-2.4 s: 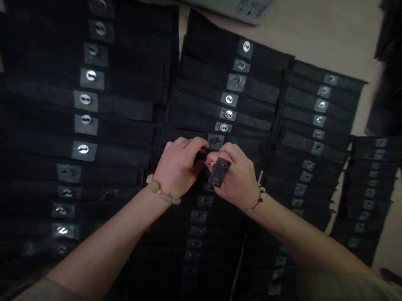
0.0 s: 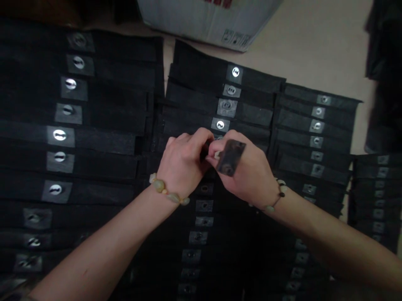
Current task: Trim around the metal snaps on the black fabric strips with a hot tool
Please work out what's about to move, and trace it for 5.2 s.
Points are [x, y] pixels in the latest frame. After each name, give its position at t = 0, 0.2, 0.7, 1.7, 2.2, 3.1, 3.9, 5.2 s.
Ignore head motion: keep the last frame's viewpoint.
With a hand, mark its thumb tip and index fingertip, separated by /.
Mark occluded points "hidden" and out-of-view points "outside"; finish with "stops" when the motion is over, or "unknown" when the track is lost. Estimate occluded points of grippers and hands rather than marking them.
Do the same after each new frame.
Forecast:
hand tool with taped handle and two-pin plug end: [229, 157] [213, 157] [278, 137] [295, 123] [257, 94] [305, 77] [269, 78] [241, 64]
left hand: [207, 153]/[210, 147] [206, 152]/[209, 149] [216, 143]/[220, 139] [220, 129]/[222, 125] [218, 126]/[219, 116] [226, 111]/[230, 104] [222, 104]/[227, 102] [221, 107]/[220, 99]
right hand: [211, 154]/[209, 155] [212, 155]/[208, 154] [236, 142]/[242, 139] [245, 125]/[252, 125] [223, 119]/[226, 117] [254, 92]/[263, 87] [233, 98]/[235, 98] [225, 90]/[223, 86]

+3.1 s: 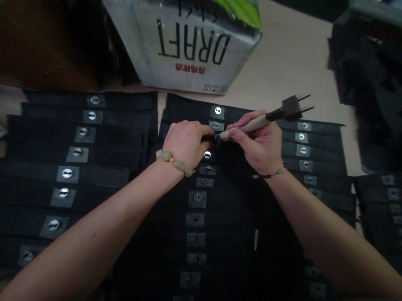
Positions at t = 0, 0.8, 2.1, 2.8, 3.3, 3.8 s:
hand tool with taped handle and two-pin plug end: [267, 119] [240, 118] [216, 109] [268, 98] [254, 105] [229, 90]
left hand: [211, 143]/[214, 136] [208, 137]/[212, 135] [207, 139]/[206, 133] [213, 128]/[216, 122] [213, 125]/[216, 122] [208, 126]/[211, 118]
right hand: [229, 131]/[237, 125] [214, 134]/[216, 133] [206, 128]/[204, 125] [229, 112]/[236, 108] [223, 117]/[228, 115] [210, 113]/[214, 109]

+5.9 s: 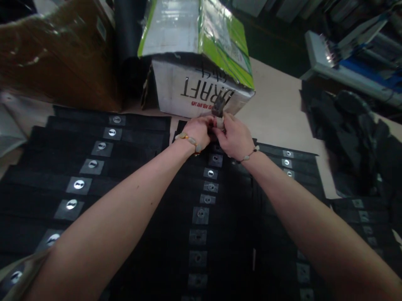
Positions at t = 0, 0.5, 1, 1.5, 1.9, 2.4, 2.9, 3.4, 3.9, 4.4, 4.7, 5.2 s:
hand tool with taped handle and two-pin plug end: [218, 114] [257, 112] [249, 129] [259, 147] [272, 174] [264, 179] [253, 204] [211, 225] [230, 262] outside outside outside
left hand: [214, 136]/[215, 130] [205, 132]/[212, 126] [204, 132]/[209, 129] [203, 133]/[209, 130] [208, 127]/[220, 125] [196, 186]/[199, 160] [196, 185]/[200, 160] [195, 185]/[198, 159] [194, 184]/[197, 159] [194, 185]/[197, 158] [194, 186]/[198, 158] [198, 191]/[199, 160]
right hand: [214, 129]/[213, 121] [232, 118]/[232, 119] [229, 129]/[228, 128] unknown

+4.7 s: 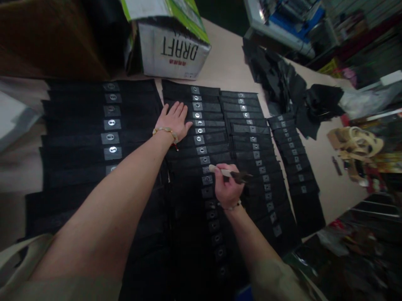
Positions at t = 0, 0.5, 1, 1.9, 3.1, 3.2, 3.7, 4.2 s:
hand tool with taped handle and two-pin plug end: [230, 174] [226, 180] [252, 198] [244, 213] [248, 247] [262, 266] [264, 296] [251, 275]
left hand: [191, 121]/[187, 105] [195, 121]/[189, 105] [204, 133]/[195, 106] [202, 218]/[196, 192] [202, 218]/[194, 193] unknown
right hand: [220, 166]/[218, 166] [218, 177]/[216, 176] [237, 194]/[235, 192] [228, 213]/[228, 213] [234, 247]/[234, 247] [241, 257]/[242, 257] [240, 285]/[241, 285] [235, 267]/[235, 268]

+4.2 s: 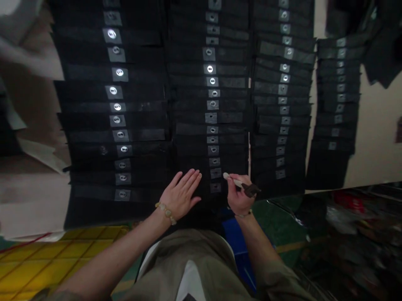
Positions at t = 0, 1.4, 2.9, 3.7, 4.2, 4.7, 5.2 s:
hand tool with taped handle and two-pin plug end: [242, 185] [137, 198] [136, 186] [128, 177] [126, 182] [133, 165] [113, 172]
left hand: [201, 197]/[201, 175] [117, 193]/[122, 188] [110, 181]/[114, 178] [119, 176]/[117, 168] [115, 174]/[115, 168] [118, 161]/[122, 160] [113, 163]/[115, 155]
right hand: [228, 179]/[228, 178] [126, 197]/[120, 194] [121, 183]/[116, 181] [108, 177]/[111, 177] [113, 176]/[109, 176] [117, 164]/[115, 164] [104, 164]/[105, 165]

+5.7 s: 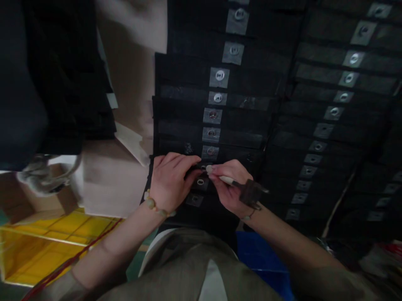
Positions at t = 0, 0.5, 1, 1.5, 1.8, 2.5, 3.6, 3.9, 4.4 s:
hand tool with taped handle and two-pin plug end: [237, 185] [249, 163] [204, 169] [258, 135] [245, 145] [195, 155] [232, 119] [213, 127] [297, 72]
left hand: [201, 165]/[201, 159] [210, 150]/[211, 147] [207, 151]/[207, 141] [211, 131]/[212, 127] [211, 130]/[211, 127] [209, 132]/[207, 125] [211, 110]/[212, 108] [209, 112]/[208, 100] [215, 97]/[216, 93]
right hand: [211, 171]/[212, 171] [217, 156]/[218, 154] [205, 152]/[202, 155] [223, 135]/[226, 131] [215, 134]/[216, 132] [202, 134]/[198, 137] [215, 111]/[213, 111] [207, 112]/[206, 113] [242, 89]/[246, 82]

